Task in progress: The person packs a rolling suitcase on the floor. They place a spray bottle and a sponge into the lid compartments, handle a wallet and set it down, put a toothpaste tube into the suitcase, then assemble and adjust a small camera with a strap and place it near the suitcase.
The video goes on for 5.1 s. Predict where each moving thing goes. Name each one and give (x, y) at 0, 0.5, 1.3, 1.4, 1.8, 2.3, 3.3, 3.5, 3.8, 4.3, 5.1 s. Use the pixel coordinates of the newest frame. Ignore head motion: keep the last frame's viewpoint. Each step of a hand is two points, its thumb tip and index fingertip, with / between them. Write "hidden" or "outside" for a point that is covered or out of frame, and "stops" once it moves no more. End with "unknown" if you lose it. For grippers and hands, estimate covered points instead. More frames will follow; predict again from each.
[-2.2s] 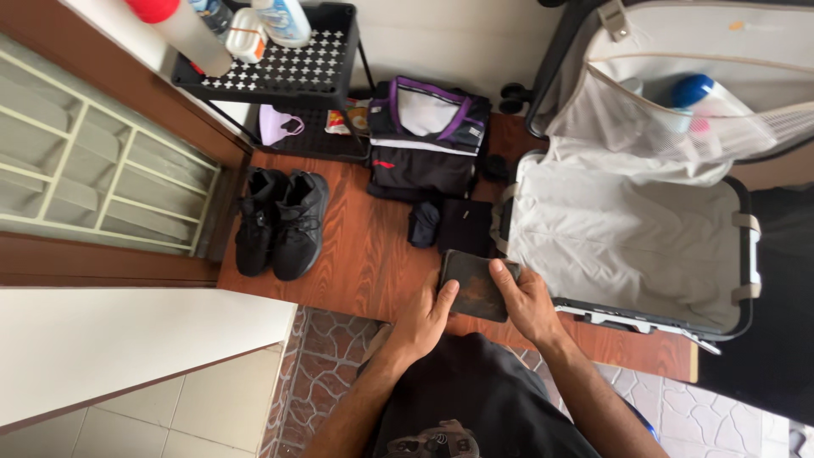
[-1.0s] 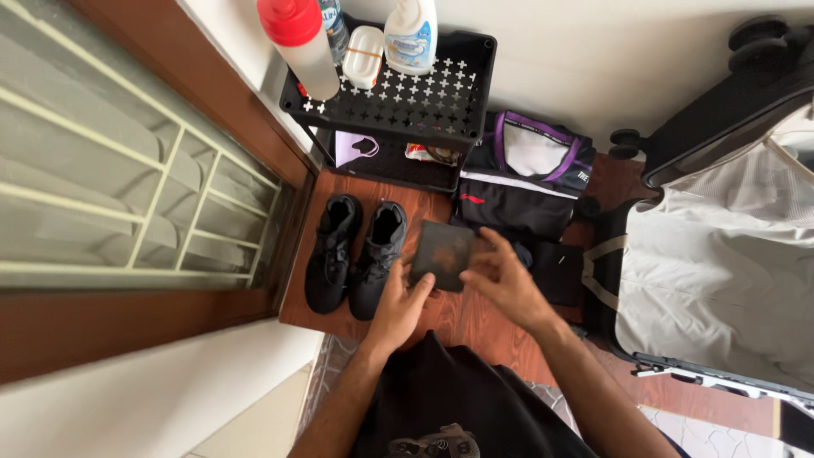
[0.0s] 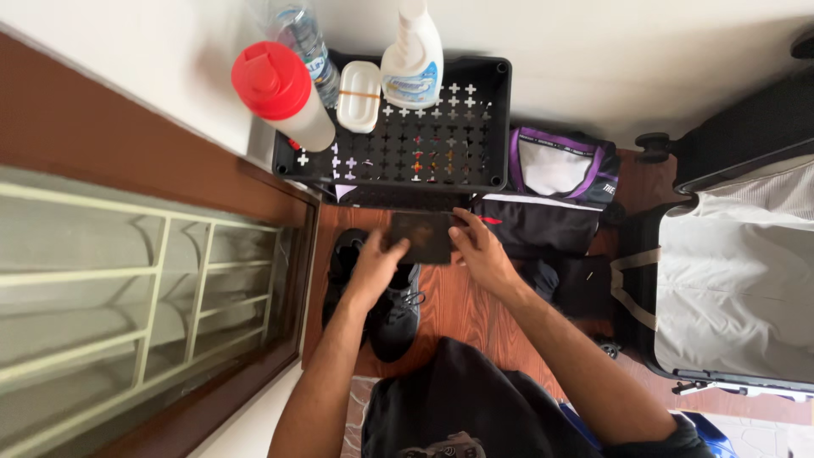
dark leather wallet: (422, 237) hidden hidden hidden hidden (394, 163) (394, 163) (394, 163) (394, 163) hidden hidden
left hand: (406, 240)/(399, 232) (360, 170)/(345, 155) (381, 178)/(375, 160) (393, 177)/(382, 163) (428, 238)/(425, 233) (511, 336)/(498, 338) (675, 410)/(678, 394) (682, 386)/(686, 371) (685, 355)/(688, 342) (644, 336)/(639, 334) (734, 310)/(725, 278)
right hand: (453, 231)/(455, 212) (472, 254)/(469, 245) (504, 256)/(501, 246) (506, 257)/(503, 244) (520, 278)/(519, 277) (638, 340)/(609, 348) outside outside outside outside outside

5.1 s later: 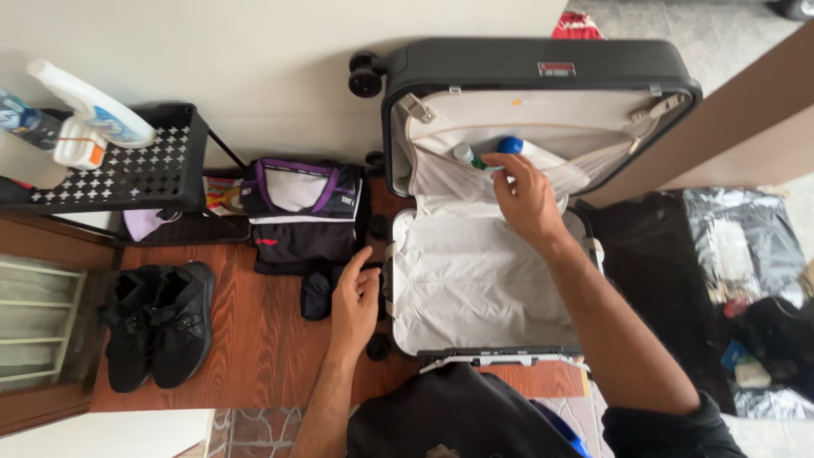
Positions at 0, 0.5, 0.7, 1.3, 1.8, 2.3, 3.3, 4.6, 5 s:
green toothpaste tube: (471, 158) (461, 154) (466, 158) (489, 177) (442, 280) (469, 312) (430, 309) (336, 285) (320, 291)
left hand: (375, 275)/(369, 250) (378, 297)/(373, 279) (376, 298)/(373, 282) (401, 288)/(400, 270) (442, 284)/(448, 271) (477, 327)/(471, 298) (407, 291)/(408, 273) (320, 298)/(324, 275) (323, 307)/(329, 292)
right hand: (499, 175)/(488, 158) (463, 167)/(458, 144) (461, 161)/(463, 143) (517, 194)/(524, 174) (472, 317)/(466, 302) (470, 342)/(467, 353) (441, 342)/(444, 301) (342, 328)/(361, 282) (324, 336)/(344, 291)

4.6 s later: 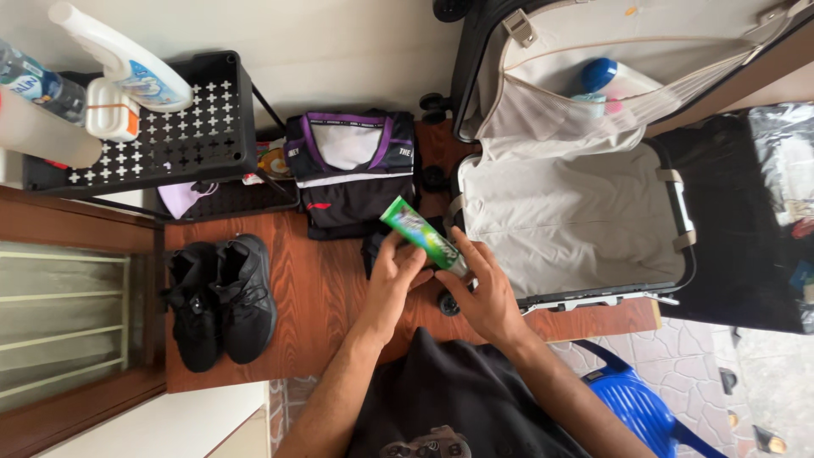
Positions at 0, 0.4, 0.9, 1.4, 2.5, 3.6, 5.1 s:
green toothpaste tube: (424, 235) (407, 243) (426, 267) (438, 293) (491, 331) (359, 340) (327, 337)
left hand: (416, 249)/(409, 227) (420, 259)/(418, 244) (420, 278)/(436, 280) (439, 309)/(445, 301) (455, 333)/(454, 319) (323, 365)/(326, 343) (309, 368)/(309, 339)
right hand: (440, 278)/(455, 229) (425, 288)/(437, 240) (443, 273)/(447, 236) (455, 286)/(448, 270) (496, 350)/(494, 324) (379, 326)/(381, 323) (341, 313)/(342, 315)

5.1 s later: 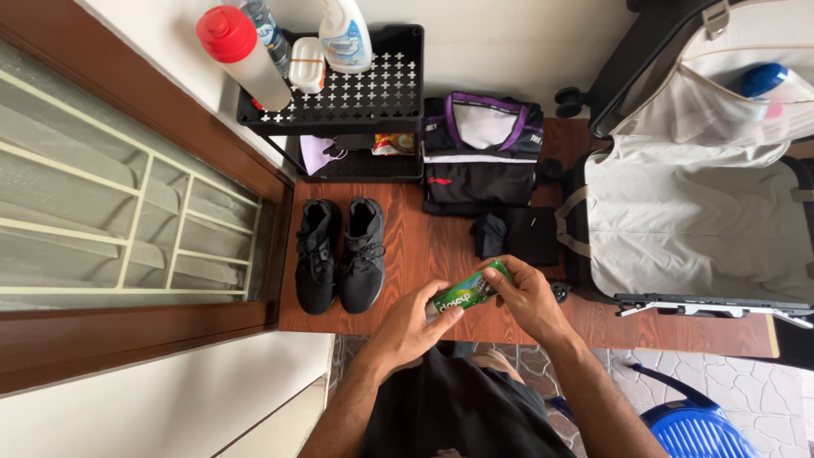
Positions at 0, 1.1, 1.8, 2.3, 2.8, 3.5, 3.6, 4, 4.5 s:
green toothpaste tube: (468, 291) (402, 254) (349, 198) (366, 165) (377, 167) (385, 167) stops
left hand: (463, 310)/(453, 289) (401, 253)/(403, 251) (327, 191)/(327, 179) (333, 165)/(337, 152) (358, 165)/(363, 160) (356, 177)/(360, 161) (361, 188)/(365, 172) (415, 264)/(422, 249) (477, 303)/(484, 289)
right hand: (486, 271)/(480, 276) (417, 294)/(421, 278) (369, 215)/(382, 202) (390, 172)/(398, 151) (390, 177)/(399, 165) (407, 202)/(409, 175) (417, 204)/(419, 181) (511, 281)/(508, 264) (580, 319)/(574, 300)

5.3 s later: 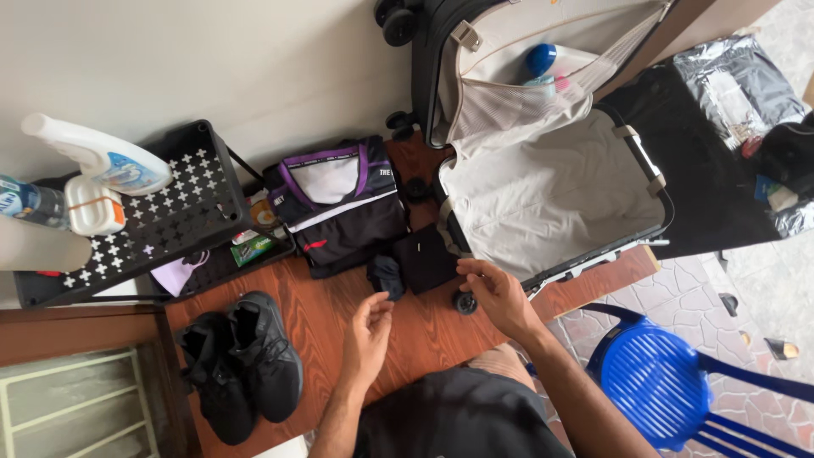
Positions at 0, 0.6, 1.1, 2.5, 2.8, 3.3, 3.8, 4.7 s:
small light blue container: (539, 92) (539, 92) (539, 92) hidden hidden hidden hidden (489, 78)
left hand: (390, 310)/(390, 293) (442, 253)/(438, 240) (494, 219)/(475, 200) (490, 195)/(470, 182) (489, 195)/(470, 183) (489, 199)/(469, 188) (489, 199)/(470, 187) (493, 197)/(475, 185)
right hand: (471, 276)/(461, 262) (539, 203)/(525, 191) (576, 145)/(559, 136) (505, 91)/(496, 95) (496, 93)/(484, 95) (502, 99)/(479, 100) (535, 95)/(532, 99) (491, 90)/(470, 79)

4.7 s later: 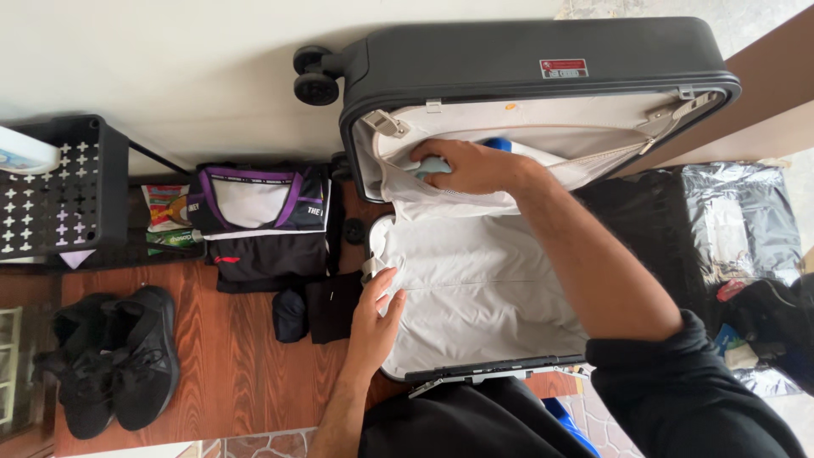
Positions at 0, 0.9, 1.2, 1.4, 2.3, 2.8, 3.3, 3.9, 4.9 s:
black camera mount with strap: hidden (468, 189) (465, 185) (461, 189) (477, 171) (520, 200) (448, 329) (394, 363) (397, 392)
left hand: (402, 293)/(395, 269) (403, 292)/(395, 268) (403, 293)/(394, 269) (402, 293)/(394, 270) (411, 298)/(404, 271) (406, 321)/(399, 292) (443, 378)/(430, 319) (362, 364)/(387, 330) (359, 393)/(378, 384)
right hand: (430, 182)/(416, 159) (485, 203)/(477, 189) (482, 194)/(465, 175) (480, 194)/(472, 188) (494, 188)/(485, 152) (547, 226)/(547, 189) (449, 349)/(454, 308) (398, 415)/(406, 361) (452, 374)/(444, 353)

